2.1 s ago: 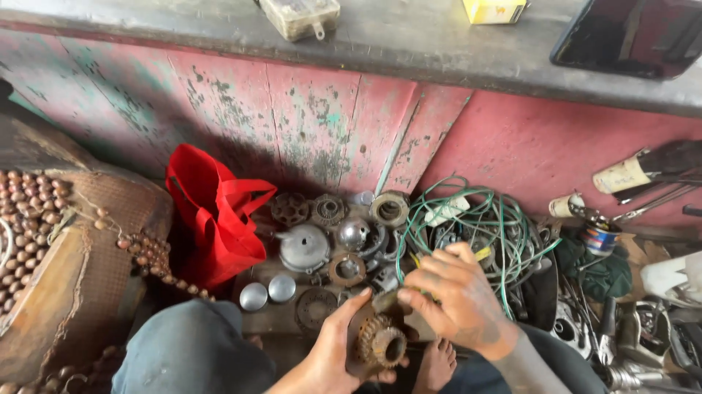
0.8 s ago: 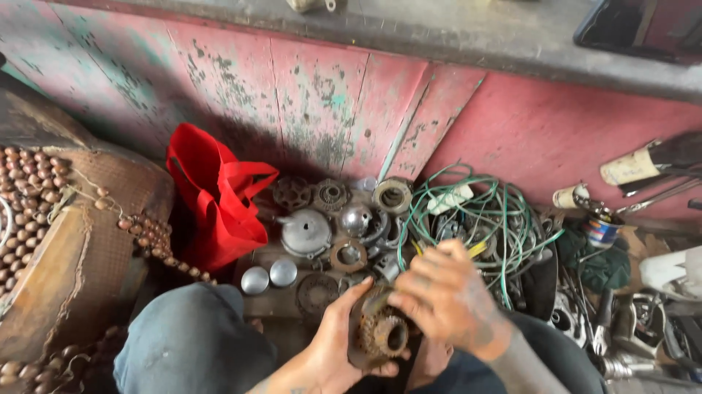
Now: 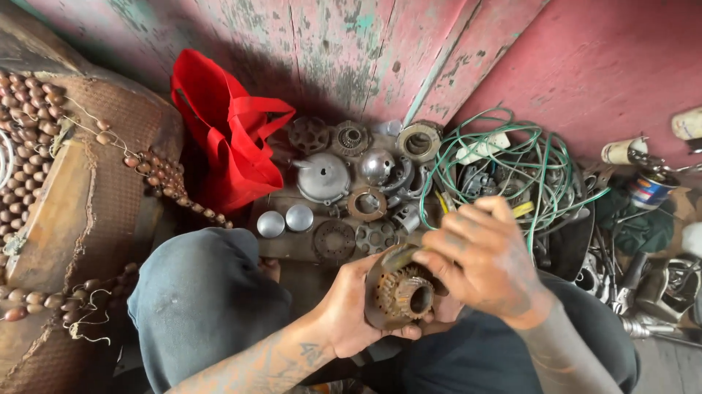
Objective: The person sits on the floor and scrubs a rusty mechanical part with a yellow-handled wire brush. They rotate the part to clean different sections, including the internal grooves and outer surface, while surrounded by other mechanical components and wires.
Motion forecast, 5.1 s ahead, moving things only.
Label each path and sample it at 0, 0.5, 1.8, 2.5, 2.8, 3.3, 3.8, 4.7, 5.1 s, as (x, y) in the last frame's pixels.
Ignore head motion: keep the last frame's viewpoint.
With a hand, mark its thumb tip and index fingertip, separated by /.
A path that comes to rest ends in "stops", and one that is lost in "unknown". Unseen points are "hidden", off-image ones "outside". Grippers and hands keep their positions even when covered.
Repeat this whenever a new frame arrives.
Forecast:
rusty gear with round flange: (404, 292) (405, 293) (405, 298) (394, 295) (389, 292) (374, 286) (371, 291) (386, 292) (397, 293)
left hand: (398, 256)/(429, 275) (397, 256)/(429, 269) (400, 253)/(441, 277) (386, 256)/(422, 275) (382, 255)/(418, 275) (368, 250)/(398, 258) (368, 257)/(399, 267) (380, 253)/(414, 267) (389, 250)/(423, 271)
right hand: (414, 256)/(430, 247) (416, 250)/(429, 244) (419, 251)/(435, 246) (414, 264)/(428, 258) (415, 258)/(430, 253) (413, 251)/(435, 254) (401, 259)/(425, 261) (414, 246)/(431, 245) (402, 262)/(419, 255)

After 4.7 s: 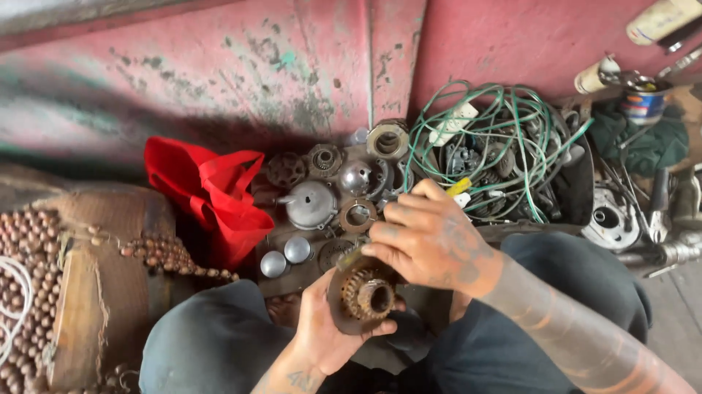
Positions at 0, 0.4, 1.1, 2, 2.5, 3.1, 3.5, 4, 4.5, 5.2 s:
rusty gear with round flange: (365, 295) (373, 293) (378, 259) (368, 200) (362, 195) (365, 214) (352, 235) (351, 250) (358, 222) (355, 221)
yellow-handled wire brush: (404, 224) (392, 237) (388, 205) (382, 148) (385, 135) (397, 155) (383, 180) (368, 194) (379, 164) (382, 157)
left hand: (347, 261)/(387, 264) (355, 256)/(391, 265) (355, 232)/(384, 237) (343, 165)/(388, 174) (340, 164)/(379, 173) (343, 187)/(382, 190) (330, 202)/(374, 211) (332, 224)/(367, 224) (333, 190)/(374, 199) (339, 182)/(372, 202)
right hand: (360, 247)/(384, 240) (355, 266)/(377, 252) (356, 229)/(381, 226) (354, 161)/(389, 161) (351, 148)/(385, 154) (365, 183)/(391, 176) (352, 203)/(376, 200) (337, 225)/(362, 215) (344, 190)/(377, 187) (352, 186)/(379, 176)

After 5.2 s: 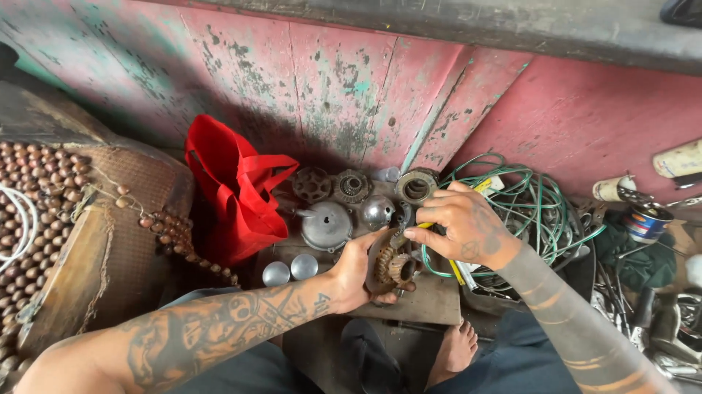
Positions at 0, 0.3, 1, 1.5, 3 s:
rusty gear with round flange: (393, 266) (397, 268) (400, 252) (387, 274) (392, 280)
yellow-handled wire brush: (441, 214) (447, 220) (454, 223) (440, 231) (442, 234)
left hand: (389, 224)/(414, 252) (393, 228)/(419, 252) (395, 213)/(427, 229) (380, 229)/(414, 260) (389, 235)/(421, 268)
right hand: (405, 233)/(431, 231) (413, 234)/(433, 236) (414, 238)/(427, 236) (399, 255)/(408, 243) (397, 260)/(422, 251)

